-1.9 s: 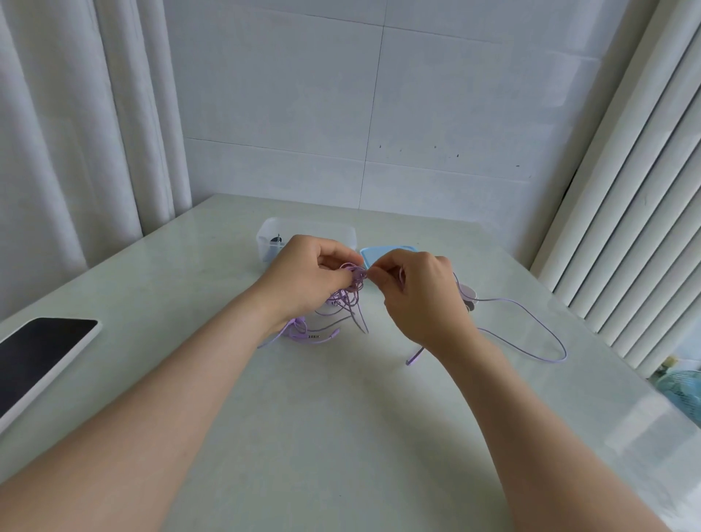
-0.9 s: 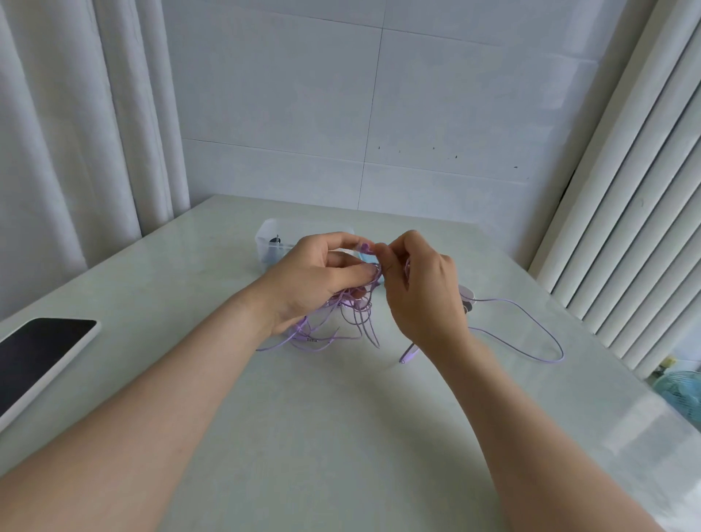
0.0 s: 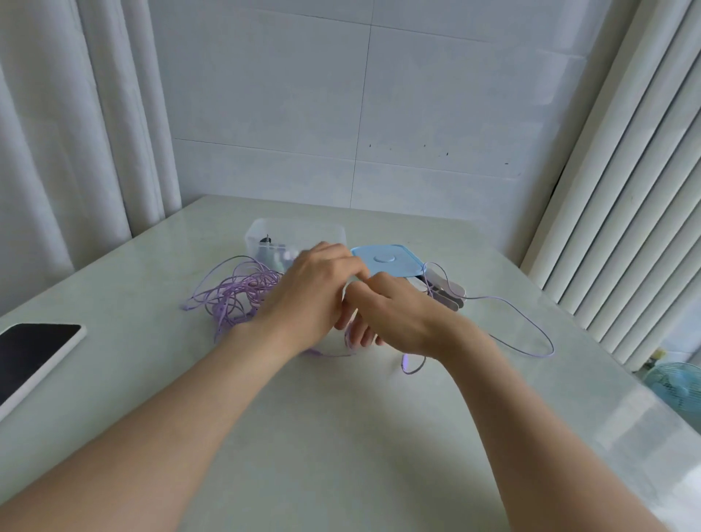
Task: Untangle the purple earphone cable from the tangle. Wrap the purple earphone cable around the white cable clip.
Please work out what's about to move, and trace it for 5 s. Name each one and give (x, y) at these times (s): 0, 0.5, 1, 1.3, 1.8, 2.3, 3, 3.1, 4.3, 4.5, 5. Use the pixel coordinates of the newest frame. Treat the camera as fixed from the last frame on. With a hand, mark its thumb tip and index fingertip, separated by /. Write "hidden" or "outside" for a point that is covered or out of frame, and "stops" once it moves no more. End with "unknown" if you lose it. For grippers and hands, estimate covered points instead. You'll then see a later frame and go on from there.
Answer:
purple earphone cable: (423, 360) (409, 350) (433, 327) (461, 334) (460, 338) (475, 420) (465, 411) (453, 381) (444, 369) (442, 364) (426, 368)
white cable clip: hidden hidden (418, 286) (418, 286) (415, 285) (382, 270) (363, 268) (365, 270) (358, 257) (360, 258) (347, 246)
left hand: (328, 293)/(362, 289) (373, 318)/(387, 319) (361, 312)/(375, 312) (392, 308)/(389, 304) (400, 286)/(411, 272) (388, 261)/(390, 280) (368, 288)/(385, 275) (369, 275)/(388, 270) (353, 250)/(370, 259) (354, 252)/(371, 255) (343, 235)/(353, 238)
right hand: (351, 293)/(345, 333) (411, 306)/(379, 293) (461, 262)/(453, 249) (509, 286)/(510, 272) (475, 267)/(453, 259) (440, 234)/(432, 252) (370, 264)/(369, 265) (372, 261)/(367, 257) (385, 260)/(381, 271) (378, 256)/(382, 271) (360, 283)/(361, 298)

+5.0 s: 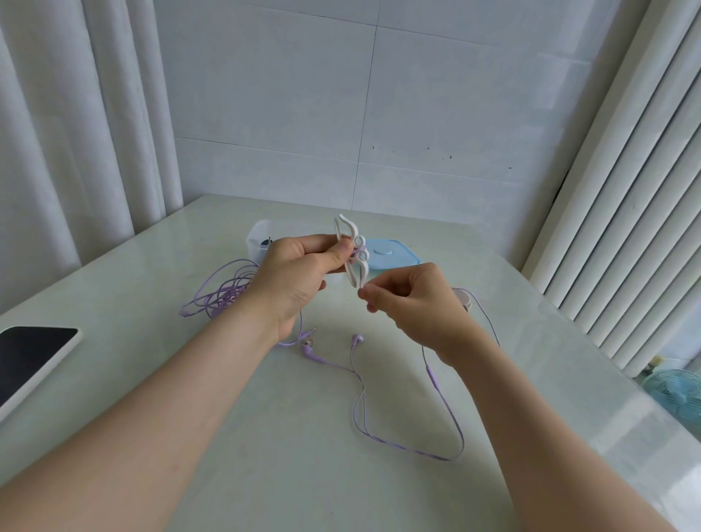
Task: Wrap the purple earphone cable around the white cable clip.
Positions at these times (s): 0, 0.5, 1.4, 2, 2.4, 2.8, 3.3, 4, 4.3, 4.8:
purple earphone cable: (432, 377) (428, 342) (463, 373) (457, 382) (449, 374) (457, 363) (467, 384) (447, 352) (459, 369) (463, 385)
white cable clip: (353, 251) (360, 278) (390, 279) (356, 258) (360, 279) (377, 304) (383, 271) (349, 267) (379, 290) (378, 259)
left hand: (349, 240)/(359, 243) (363, 267)/(367, 267) (383, 276)/(395, 271) (351, 252)/(355, 256) (364, 270)/(358, 273) (385, 300)/(382, 294) (371, 273)/(380, 271) (348, 257)/(346, 258) (386, 289)/(380, 283) (372, 261)/(381, 256)
right hand: (365, 289)/(366, 304) (398, 251)/(387, 263) (417, 270)/(414, 288) (368, 299)/(361, 314) (389, 278)/(384, 296) (399, 261)/(404, 275) (405, 265)/(404, 286) (386, 267)/(382, 282) (399, 250)/(397, 263) (435, 268)/(415, 259)

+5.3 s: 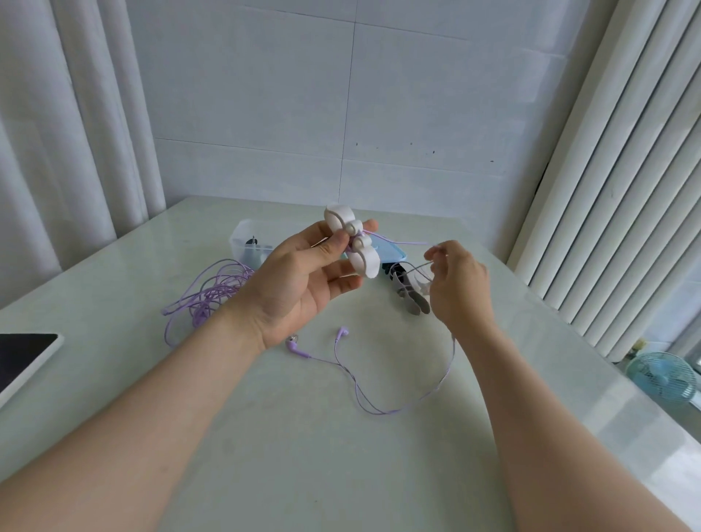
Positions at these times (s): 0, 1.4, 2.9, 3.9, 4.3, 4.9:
purple earphone cable: (453, 347) (416, 349) (425, 373) (426, 370) (415, 351) (404, 353)
white cable clip: (353, 241) (334, 239) (341, 234) (356, 286) (344, 246) (319, 243)
left hand: (351, 235)/(365, 231) (328, 229)/(341, 237) (336, 231)/(344, 231) (356, 287)/(360, 274) (338, 236)/(346, 243) (319, 229)/(326, 241)
right hand: (446, 260)/(429, 259) (352, 265)/(354, 280) (365, 271)/(361, 291) (384, 257)/(380, 268) (357, 269)/(351, 291) (349, 297)/(346, 311)

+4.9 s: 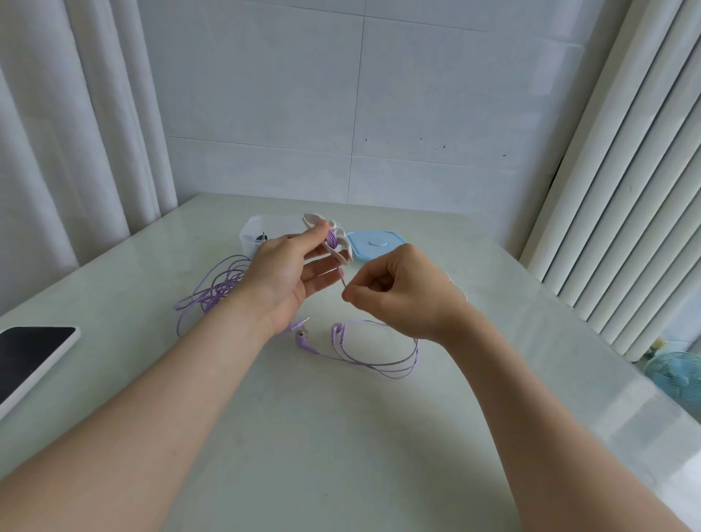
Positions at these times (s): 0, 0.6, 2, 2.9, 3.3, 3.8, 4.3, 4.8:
purple earphone cable: (414, 349) (406, 329) (424, 363) (397, 356) (390, 360) (428, 334) (430, 317) (366, 240)
white cable clip: (329, 238) (345, 259) (372, 253) (371, 256) (344, 236) (373, 269) (392, 290) (360, 240)
left hand: (329, 224)/(336, 236) (352, 245)/(336, 251) (359, 254)/(366, 258) (363, 255)/(371, 251) (342, 232)/(340, 235) (377, 264)/(367, 264) (383, 295)/(394, 284) (352, 240)/(355, 241)
right hand: (358, 292)/(356, 306) (374, 252)/(357, 266) (405, 231)/(397, 232) (386, 260)/(384, 276) (357, 277)/(354, 288) (398, 233)/(389, 259) (405, 223)/(410, 241) (375, 263)/(386, 297)

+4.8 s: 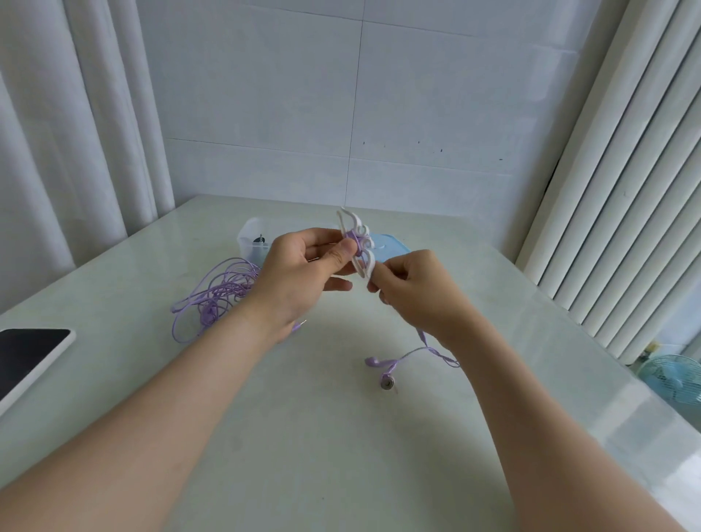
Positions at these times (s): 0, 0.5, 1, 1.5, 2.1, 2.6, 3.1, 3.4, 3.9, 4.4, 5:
purple earphone cable: (364, 243) (365, 270) (382, 282) (332, 243) (373, 288) (373, 290) (351, 238) (321, 242) (363, 280) (368, 266) (348, 275)
white cable clip: (357, 243) (360, 266) (385, 278) (331, 241) (373, 288) (376, 288) (353, 238) (319, 239) (360, 275) (371, 263) (341, 271)
left hand: (349, 243)/(353, 244) (363, 259)/(349, 263) (375, 279)/(381, 272) (322, 231)/(327, 239) (369, 276)/(380, 277) (369, 279)/(381, 281) (337, 233)/(353, 239) (309, 229)/(315, 238) (366, 265)/(361, 264) (358, 257)/(365, 259) (346, 260)/(335, 262)
right hand: (372, 266)/(383, 300) (384, 250)/(378, 272) (392, 230)/(408, 278) (352, 279)/(344, 303) (400, 230)/(398, 267) (402, 226)/(395, 254) (376, 256)/(374, 286) (344, 285)/(343, 315) (392, 236)/(388, 267) (383, 264)/(391, 293) (368, 270)/(361, 292)

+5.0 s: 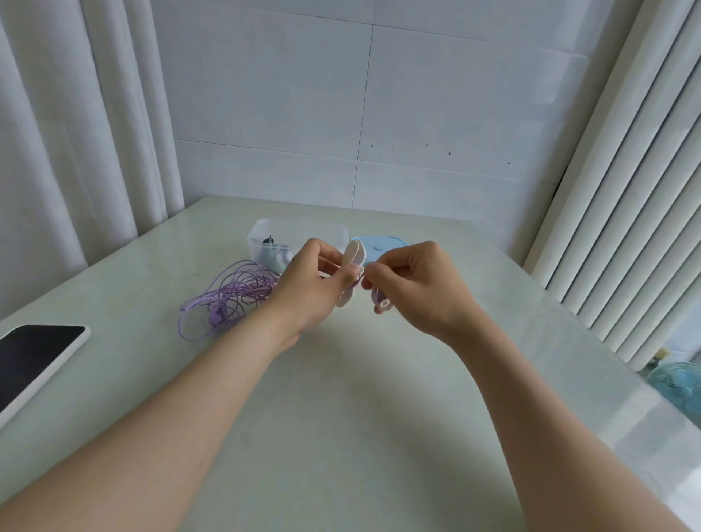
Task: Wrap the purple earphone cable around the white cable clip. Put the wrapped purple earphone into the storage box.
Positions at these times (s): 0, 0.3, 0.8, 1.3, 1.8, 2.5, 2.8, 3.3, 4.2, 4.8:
purple earphone cable: (357, 276) (368, 284) (362, 286) (352, 291) (369, 308) (369, 252) (358, 244) (354, 241) (377, 259) (329, 216)
white cable clip: (350, 272) (365, 279) (361, 285) (348, 289) (369, 307) (371, 251) (361, 245) (354, 241) (372, 257) (323, 217)
left hand: (356, 262)/(344, 263) (377, 271)/(368, 271) (367, 267)/(361, 291) (355, 273)/(356, 290) (376, 292)/(374, 298) (358, 246)/(369, 252) (347, 238)/(366, 247) (342, 236)/(362, 244) (311, 244)/(317, 238) (257, 268)/(270, 254)
right hand: (378, 272)/(371, 294) (392, 258)/(390, 283) (404, 259)/(397, 274) (369, 289)/(371, 307) (387, 260)/(395, 276) (378, 261)/(370, 264) (380, 261)/(366, 265) (380, 259)/(365, 261) (370, 276)/(376, 256) (340, 237)/(332, 214)

